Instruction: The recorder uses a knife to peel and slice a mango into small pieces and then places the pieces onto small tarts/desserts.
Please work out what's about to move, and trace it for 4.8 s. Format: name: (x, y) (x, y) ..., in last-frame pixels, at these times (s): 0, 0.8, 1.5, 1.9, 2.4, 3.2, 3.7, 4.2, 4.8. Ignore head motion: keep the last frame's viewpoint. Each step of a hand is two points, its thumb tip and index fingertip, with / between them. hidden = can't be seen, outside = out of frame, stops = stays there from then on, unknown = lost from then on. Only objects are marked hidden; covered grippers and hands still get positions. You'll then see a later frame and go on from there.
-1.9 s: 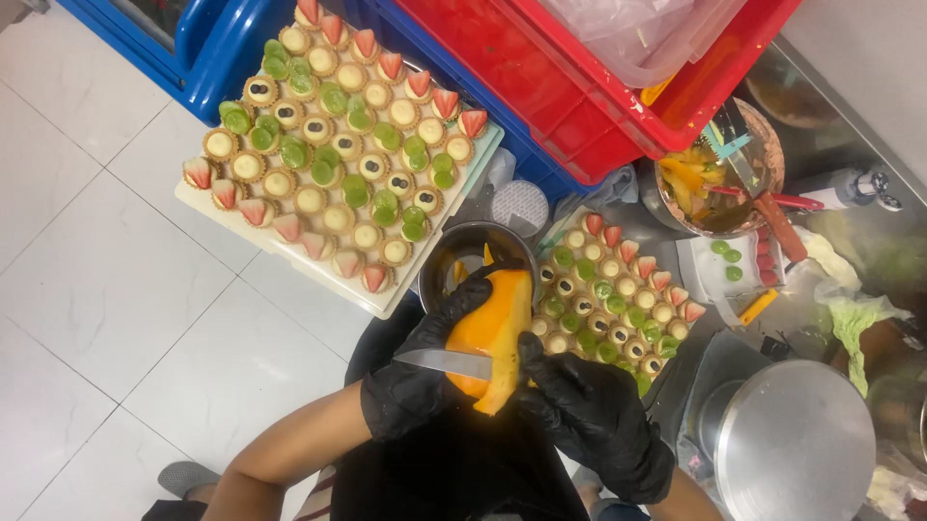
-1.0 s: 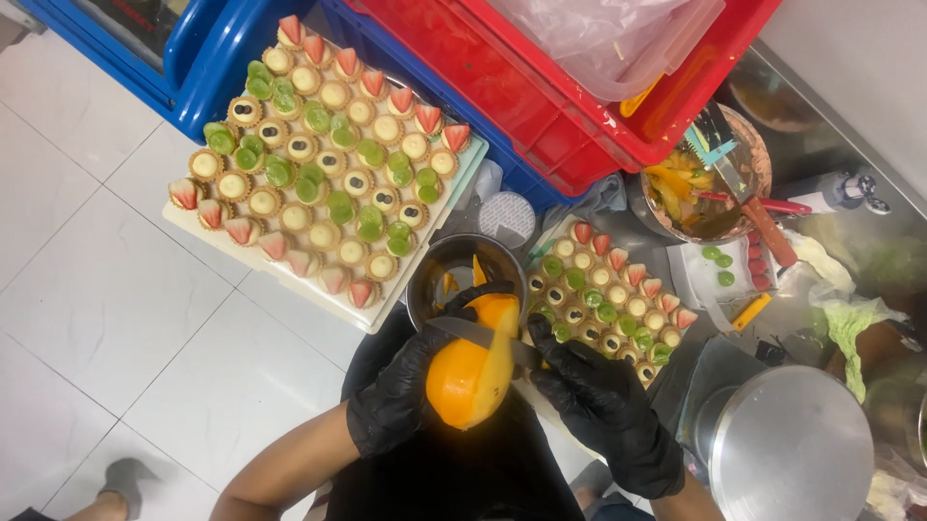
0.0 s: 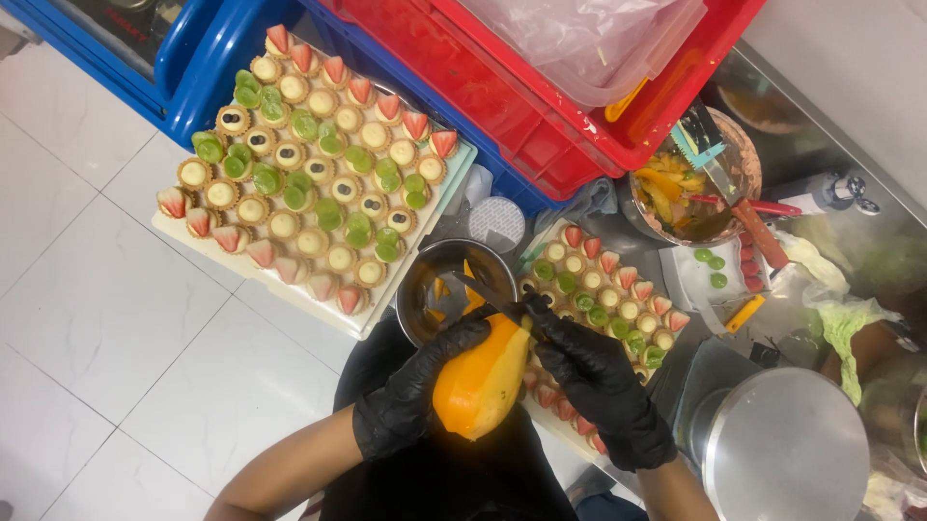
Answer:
mango: (479, 378) (457, 334) (489, 314) (482, 302) (485, 306) (480, 350) (477, 383) (481, 401) (457, 376)
knife with orange handle: (524, 321) (642, 265) (510, 382) (507, 373) (486, 368) (500, 372) (519, 357) (524, 354) (712, 251)
left hand: (477, 332)/(509, 322) (440, 289)/(470, 284) (497, 362)/(483, 285) (461, 272)/(481, 257) (491, 326)/(483, 281) (472, 316)/(498, 295) (435, 306)/(492, 298) (491, 397)/(516, 351) (454, 351)/(494, 317)
right hand: (547, 356)/(539, 316) (647, 282)/(608, 267) (532, 409)/(533, 356) (526, 395)/(530, 350) (516, 394)/(510, 354) (522, 398)/(521, 348) (548, 389)/(541, 344) (556, 395)/(544, 341) (687, 273)/(662, 266)

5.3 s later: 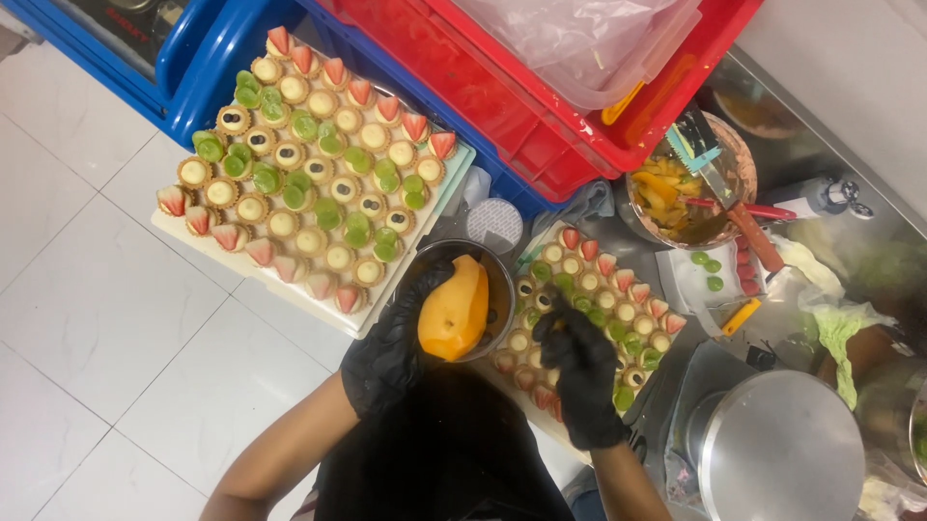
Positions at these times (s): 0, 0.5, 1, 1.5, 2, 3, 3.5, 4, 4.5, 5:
mango: (453, 310) (474, 301) (476, 324) (475, 344) (479, 376) (469, 388) (437, 320) (467, 291) (467, 305) (476, 333)
knife with orange handle: (562, 297) (499, 367) (486, 369) (495, 361) (517, 361) (581, 285) (632, 267) (500, 359) (489, 361) (503, 366)
left hand: (448, 280)/(471, 269) (466, 268)/(481, 241) (476, 299)/(481, 260) (479, 318)/(490, 289) (475, 344)/(509, 301) (483, 356)/(515, 326) (435, 283)/(466, 271) (454, 259)/(470, 233) (456, 273)/(471, 240) (467, 309)/(485, 284)
right hand: (546, 336)/(552, 293) (512, 388)/(520, 348) (506, 391)/(508, 363) (511, 391)/(510, 351) (538, 390)/(539, 341) (569, 321)/(554, 304) (640, 279)/(606, 259) (510, 380)/(519, 335) (501, 380)/(512, 339) (521, 393)/(521, 353)

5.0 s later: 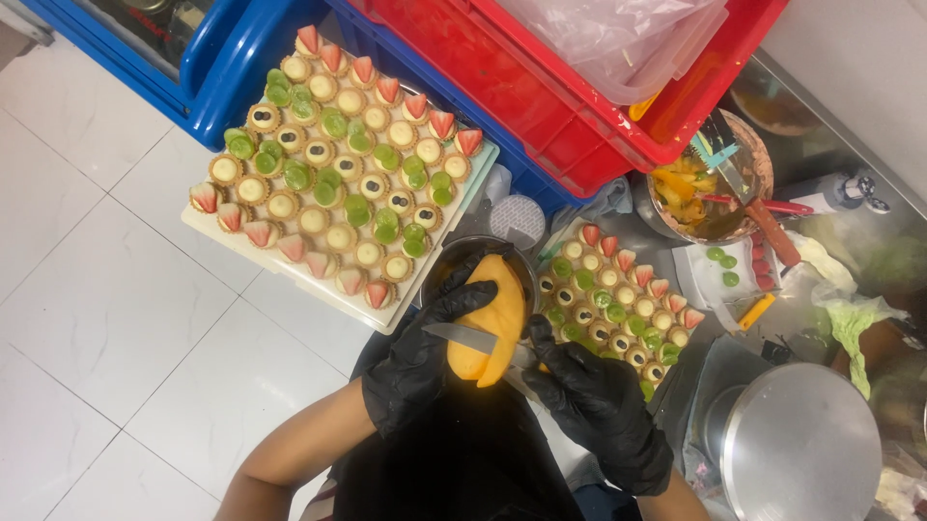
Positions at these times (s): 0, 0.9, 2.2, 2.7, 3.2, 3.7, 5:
mango: (487, 320) (496, 363) (481, 339) (478, 367) (528, 400) (558, 432) (521, 292)
knife with orange handle: (514, 353) (632, 300) (515, 399) (503, 394) (551, 403) (596, 420) (541, 365)
left hand: (478, 295)/(495, 272) (498, 312)/(533, 315) (472, 293)/(506, 290) (482, 319)/(523, 305) (538, 359)/(581, 340) (573, 416)/(605, 396) (509, 262)/(529, 232)
right hand: (531, 381)/(533, 340) (625, 323)/(611, 296) (529, 427)/(543, 360) (519, 421)/(530, 361) (558, 436)/(581, 367) (612, 454)/(616, 407) (552, 386)/(569, 343)

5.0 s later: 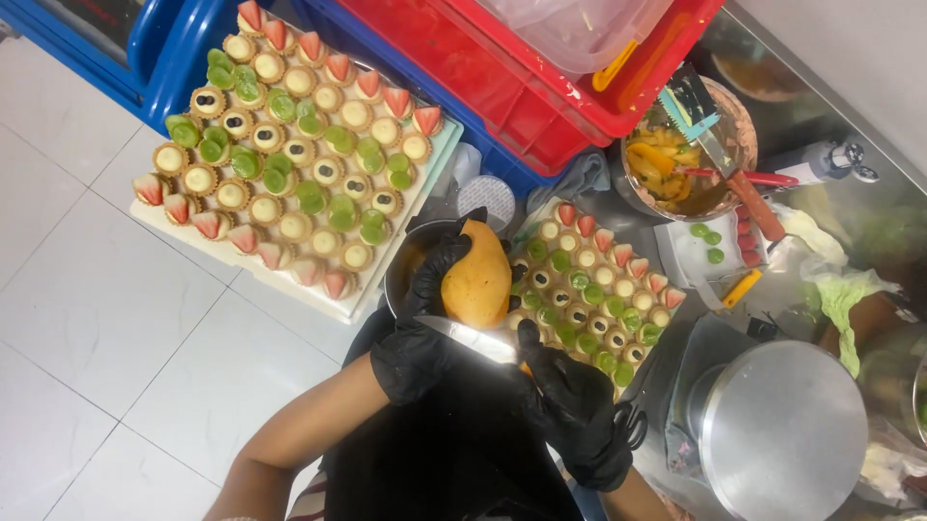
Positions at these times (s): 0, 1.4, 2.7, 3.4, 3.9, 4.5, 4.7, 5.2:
mango: (477, 278) (447, 337) (459, 390) (451, 287) (471, 286) (462, 296) (457, 298) (459, 315)
knife with orange handle: (498, 350) (480, 369) (567, 321) (490, 356) (485, 344) (487, 368) (479, 368) (461, 361)
left hand: (459, 247)/(484, 216) (433, 311)/(465, 271) (464, 375)/(513, 325) (443, 258)/(475, 245) (456, 254)/(481, 249) (446, 264)/(474, 263) (443, 267)/(473, 259) (450, 286)/(473, 265)
right hand: (513, 371)/(524, 327) (490, 398)/(499, 341) (576, 344)/(575, 324) (508, 368)/(516, 337) (506, 365)/(510, 325) (503, 398)/(504, 351) (498, 390)/(497, 344) (483, 391)/(485, 348)

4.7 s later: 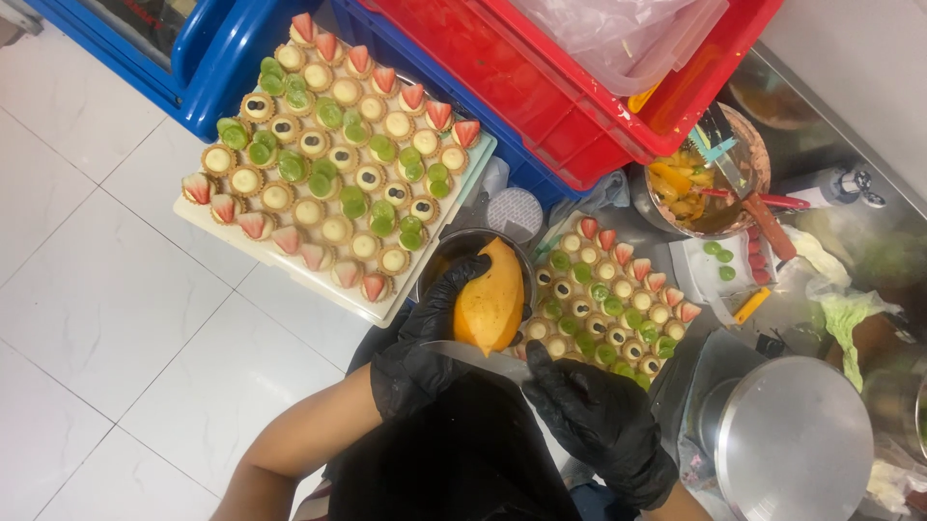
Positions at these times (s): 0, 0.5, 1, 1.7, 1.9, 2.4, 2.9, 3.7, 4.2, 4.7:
mango: (490, 300) (491, 317) (488, 347) (485, 387) (489, 403) (492, 430) (499, 351) (519, 300) (513, 335) (504, 364)
knife with orange handle: (511, 369) (494, 361) (508, 364) (529, 371) (534, 376) (537, 379) (676, 237) (537, 369) (525, 367) (540, 360)
left hand: (479, 268)/(505, 262) (485, 287)/(505, 267) (489, 322)/(510, 295) (486, 356)/(520, 326) (493, 380)/(512, 362) (510, 406)/(530, 377) (490, 311)/(522, 306) (512, 268)/(534, 243) (516, 311)/(545, 276) (503, 320)/(532, 313)
right hand: (528, 392)/(532, 346) (515, 393)/(520, 349) (524, 387)/(533, 347) (542, 394)/(553, 358) (548, 403)/(552, 360) (554, 415)/(549, 376) (694, 228)/(660, 210) (555, 391)/(567, 359) (542, 393)/(555, 350) (562, 386)/(569, 346)

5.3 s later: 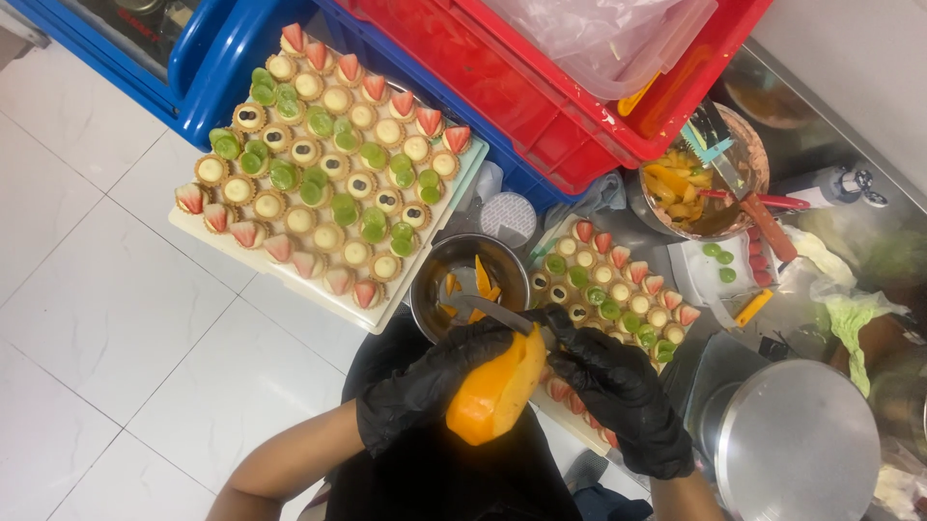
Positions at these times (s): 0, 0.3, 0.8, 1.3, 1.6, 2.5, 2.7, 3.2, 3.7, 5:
mango: (494, 388) (498, 370) (475, 296) (484, 293) (473, 308) (478, 324) (467, 326) (477, 338) (466, 339) (467, 282)
knife with orange handle: (533, 330) (650, 267) (622, 312) (521, 358) (516, 365) (507, 346) (511, 346) (508, 317) (498, 336) (497, 353)
left hand: (499, 344)/(527, 331) (500, 323)/(526, 316) (507, 301)/(510, 258) (491, 304)/(486, 245) (477, 277)/(493, 261) (463, 302)/(488, 279) (464, 289)/(491, 284) (462, 284)/(489, 290) (451, 297)/(479, 300) (456, 258)/(492, 262)
right hand: (565, 369)/(559, 324) (631, 312)/(629, 285) (638, 320)/(603, 306) (534, 381)/(535, 332) (526, 383)/(528, 340) (514, 372)/(518, 336) (531, 368)/(531, 335) (516, 344)/(517, 326) (500, 347)/(499, 325) (508, 377)/(510, 336)

